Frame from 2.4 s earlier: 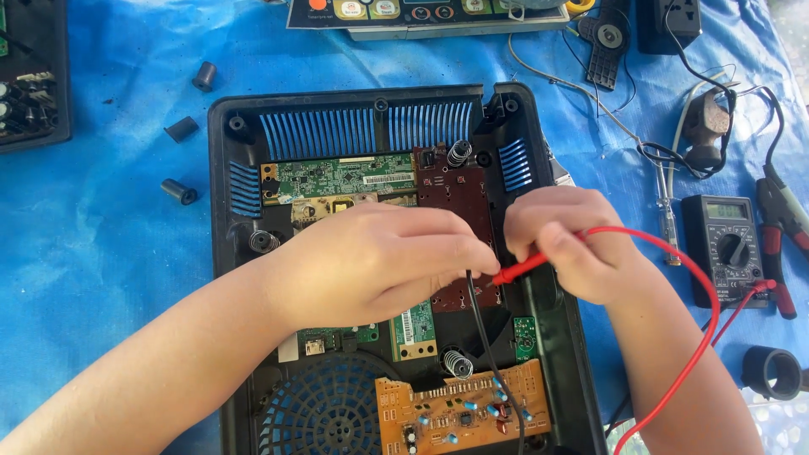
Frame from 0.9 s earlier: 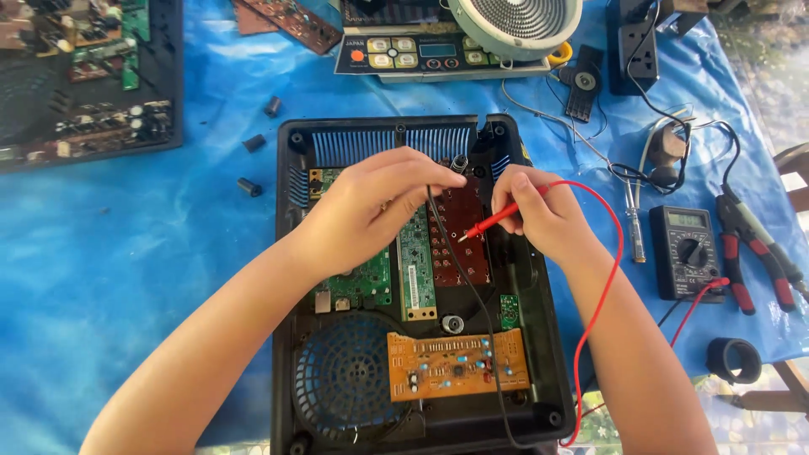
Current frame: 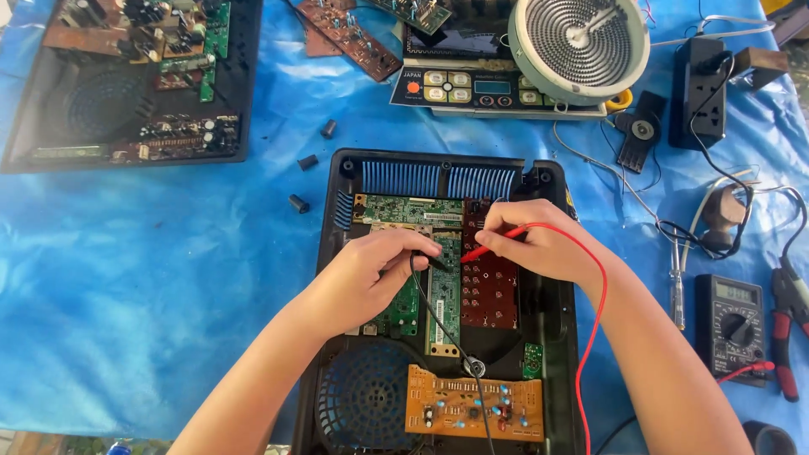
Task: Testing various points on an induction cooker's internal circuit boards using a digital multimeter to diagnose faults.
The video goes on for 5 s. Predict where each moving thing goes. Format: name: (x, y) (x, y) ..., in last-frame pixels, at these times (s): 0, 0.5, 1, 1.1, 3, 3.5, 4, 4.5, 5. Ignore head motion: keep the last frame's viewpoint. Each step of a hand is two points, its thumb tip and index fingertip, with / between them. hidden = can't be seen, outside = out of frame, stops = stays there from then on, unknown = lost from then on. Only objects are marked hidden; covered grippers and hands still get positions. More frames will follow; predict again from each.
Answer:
red multimeter probe: (488, 246) (485, 252) (486, 250) (486, 249) hidden hidden (655, 327) (492, 266) (491, 231)
left hand: (416, 251)/(438, 250) (416, 260)/(434, 259) (418, 263)/(436, 261) (417, 262)/(435, 260) (408, 268)/(436, 260) (411, 269)/(433, 265) stops

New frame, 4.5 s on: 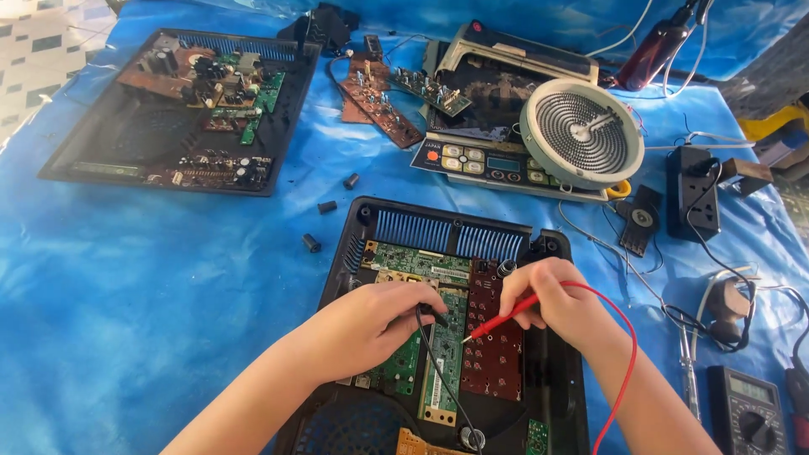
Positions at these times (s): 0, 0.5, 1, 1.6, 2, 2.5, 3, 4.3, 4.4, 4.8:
red multimeter probe: (499, 320) (499, 285) (488, 297) (487, 298) (487, 299) (488, 299) (487, 297) (486, 300) (488, 299) (485, 290)
right hand: (530, 272)/(504, 315) (504, 264)/(499, 291) (480, 287)/(487, 315) (483, 286)/(485, 313) (479, 288)/(489, 315) (478, 288)/(488, 314) (484, 288)/(492, 315) (482, 288)/(487, 314) (487, 285)/(490, 312) (487, 279)/(480, 299)

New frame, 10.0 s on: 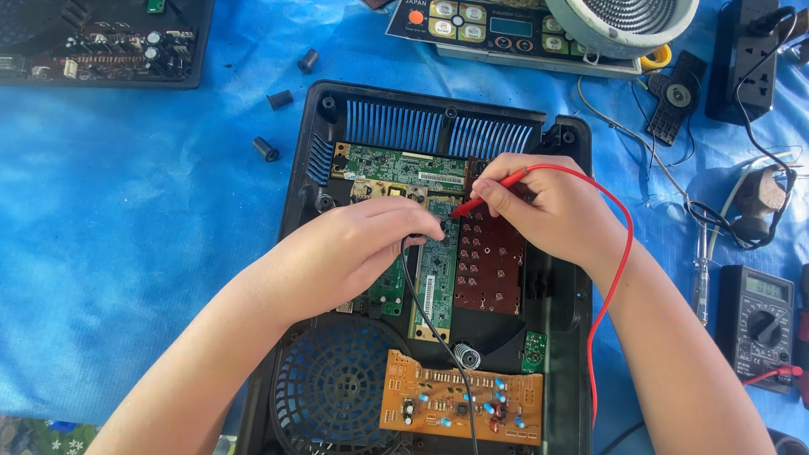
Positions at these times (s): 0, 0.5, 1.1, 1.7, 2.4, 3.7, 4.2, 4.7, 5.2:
left hand: (399, 243)/(438, 235) (391, 240)/(434, 232) (392, 240)/(434, 233) (393, 228)/(432, 223) (395, 231)/(434, 223) stops

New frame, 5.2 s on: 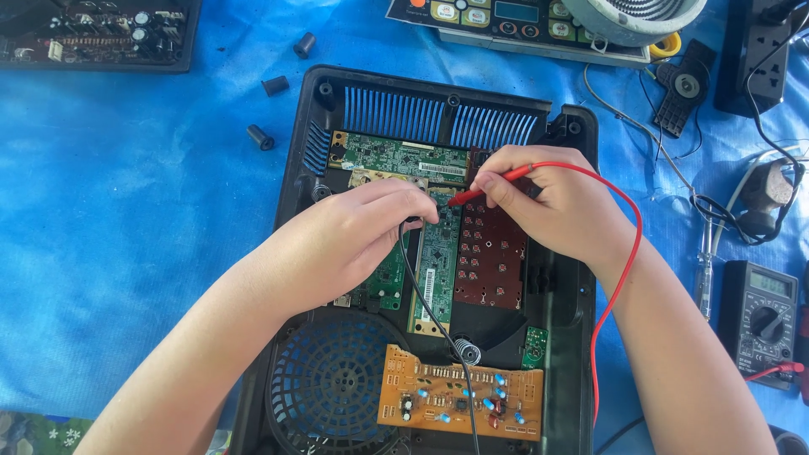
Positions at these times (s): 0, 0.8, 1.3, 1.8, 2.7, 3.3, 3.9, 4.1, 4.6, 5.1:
red multimeter probe: (482, 190) (483, 188) (484, 189) (482, 183) (509, 198) (504, 213) stops
black multimeter probe: (413, 220) (410, 217) (412, 218) (410, 211) (413, 216) (435, 198) (438, 212) (437, 219) stops
left hand: (393, 230)/(433, 219) (392, 227)/(432, 216) (391, 226)/(430, 218) (390, 220)/(430, 211) (390, 212)/(436, 212) (420, 198)/(453, 199) (418, 213)/(450, 210) (418, 217)/(450, 215) (412, 230)/(453, 220) (417, 221)/(452, 211)
right hand: (484, 175)/(477, 193) (483, 176)/(477, 193) (483, 176)/(480, 194) (483, 171)/(476, 188) (492, 185)/(489, 203) (500, 217)/(486, 215) (504, 218)/(494, 220) (500, 220)/(489, 223) (493, 225)/(488, 216) (494, 224)/(489, 216)

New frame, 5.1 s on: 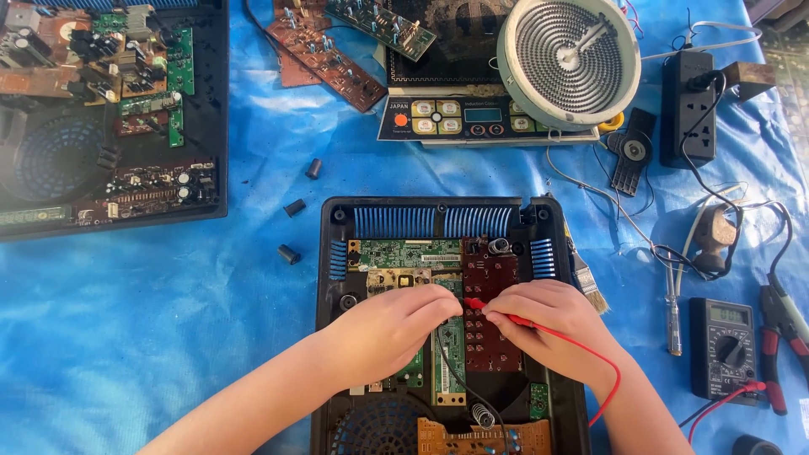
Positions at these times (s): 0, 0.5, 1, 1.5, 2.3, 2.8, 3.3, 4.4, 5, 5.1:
right hand: (490, 318)/(486, 312) (490, 323)/(483, 318) (487, 324)/(478, 320) (485, 329)/(471, 322) (485, 328)/(470, 321) (488, 321)/(470, 313) (487, 324)/(468, 314) (483, 334)/(471, 325) stops

